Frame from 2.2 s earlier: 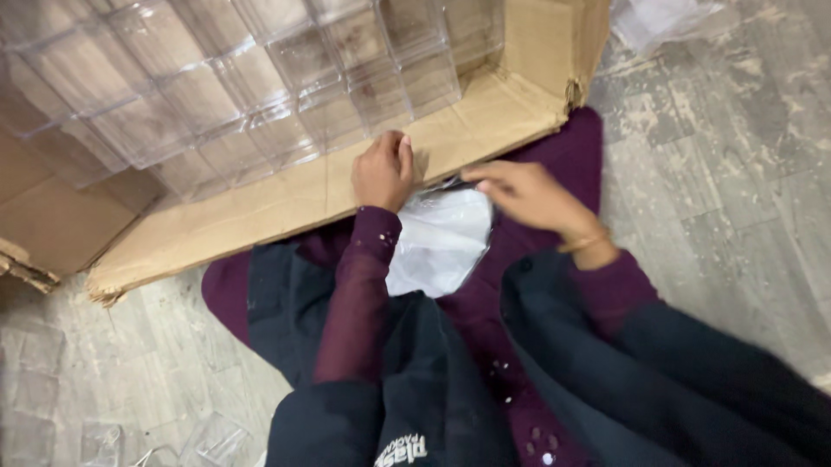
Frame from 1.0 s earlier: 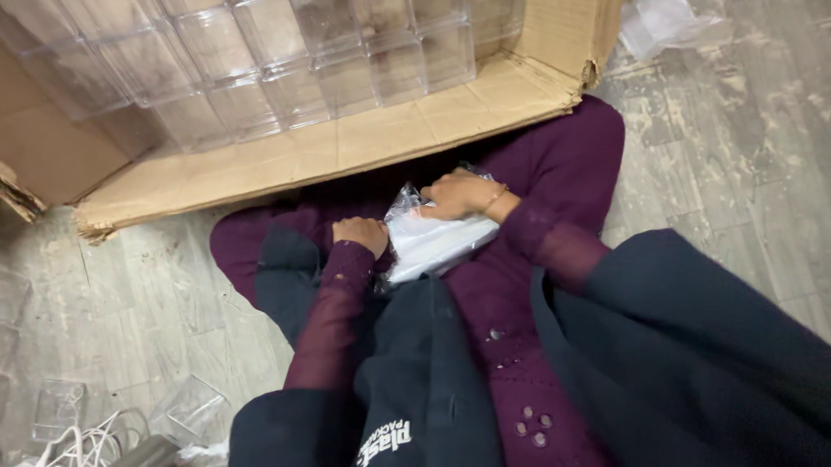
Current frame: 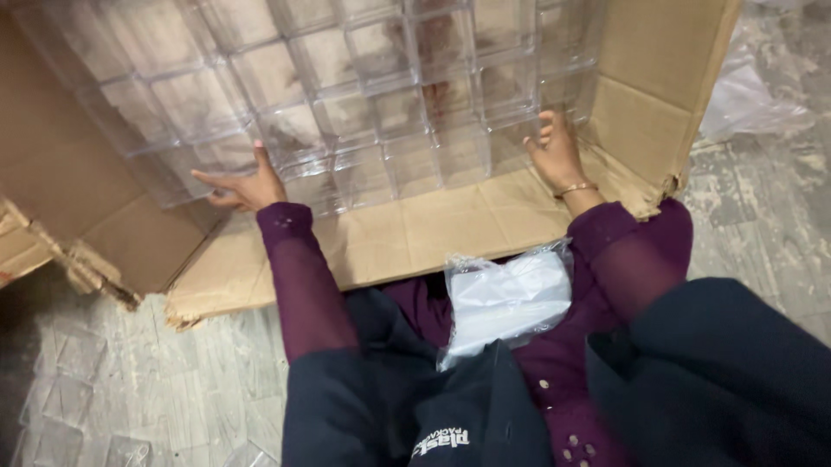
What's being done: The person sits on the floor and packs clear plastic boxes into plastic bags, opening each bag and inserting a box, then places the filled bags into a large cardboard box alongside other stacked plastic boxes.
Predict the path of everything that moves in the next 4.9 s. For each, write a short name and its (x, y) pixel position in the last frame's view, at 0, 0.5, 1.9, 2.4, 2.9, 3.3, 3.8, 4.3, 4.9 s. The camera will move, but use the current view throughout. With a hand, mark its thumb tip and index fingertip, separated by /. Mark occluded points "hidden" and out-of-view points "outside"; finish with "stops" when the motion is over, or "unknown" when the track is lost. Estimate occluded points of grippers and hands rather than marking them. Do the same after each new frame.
clear plastic box: (234, 162) (375, 161) (362, 181) (368, 169) stops
clear plastic box: hidden (376, 57) (376, 57) (375, 52) (378, 50) (359, 58) (389, 116) (408, 93) (390, 212)
clear plastic box: hidden hidden hidden (499, 25) (503, 20) (452, 46) (473, 83) (497, 169) (531, 153)
left hand: (256, 135)/(172, 165) (398, 189)/(339, 142) (352, 189)/(332, 173) (355, 9)/outside (384, 44)/outside (343, 40)/(312, 15) (391, 98)/(369, 64) (410, 62)/(386, 36) (392, 218)/(357, 174)
right hand: (522, 137)/(540, 111) (434, 68)/(449, 17) unknown

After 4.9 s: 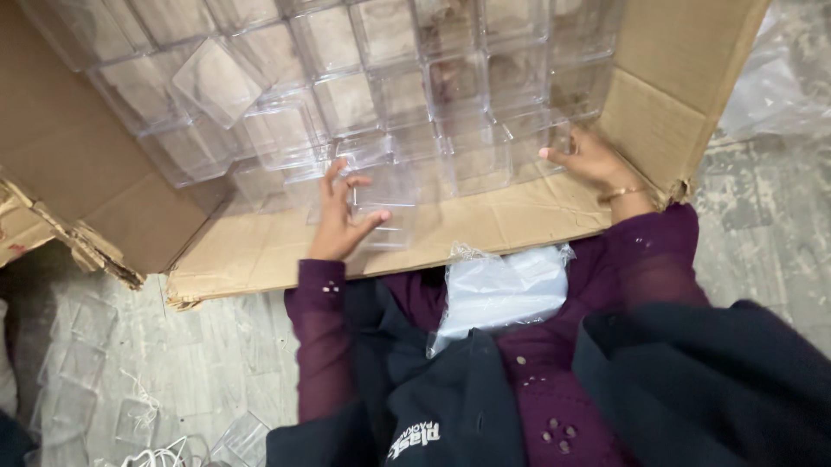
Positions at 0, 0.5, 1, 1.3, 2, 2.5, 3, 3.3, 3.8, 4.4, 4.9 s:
clear plastic box: (383, 205) (372, 206) (366, 202) stops
clear plastic box: (535, 145) (535, 144) (534, 144) (531, 144) (533, 145) (536, 143) (537, 142) (536, 142) (528, 146) (523, 169) (487, 176)
clear plastic box: (217, 82) (217, 82) (217, 82) (219, 82) (273, 130) (308, 203) (316, 211) (315, 213) (320, 214) (326, 216) (314, 216)
clear plastic box: hidden hidden hidden hidden (267, 66) (267, 66) (267, 66) (267, 66) (296, 59) (296, 178) (304, 171)
left hand: (386, 210)/(352, 164) (356, 203)/(329, 169) (335, 194)/(292, 160) (308, 107)/(217, 65) (302, 127)/(254, 99) (303, 193)/(275, 176) (309, 217)/(278, 188) (300, 206)/(271, 169) (335, 77)/(250, 32) (305, 182)/(270, 162) (269, 197)/(278, 190)
right hand: (543, 156)/(557, 124) (542, 154)/(560, 120) (540, 153)/(564, 116) (538, 154)/(565, 117) (540, 157)/(567, 121) (541, 155)/(558, 112) (541, 154)/(561, 113) (539, 153)/(558, 113) (536, 145)/(561, 110) (522, 194)/(525, 138) (507, 186)/(508, 140)

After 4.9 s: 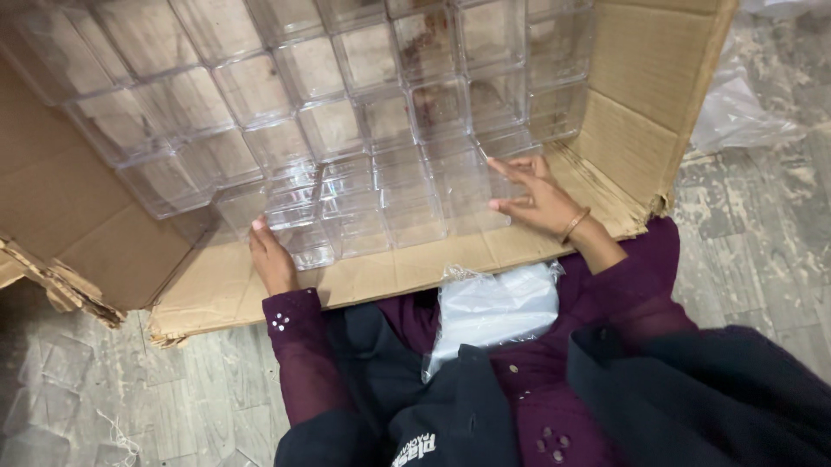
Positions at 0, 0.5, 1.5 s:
clear plastic box: hidden outside (562, 59)
left hand: (256, 225)/(264, 217) (259, 225)/(265, 217) (232, 224)/(208, 219)
right hand: (497, 205)/(495, 159) (535, 1)/outside (569, 74)/(559, 15)

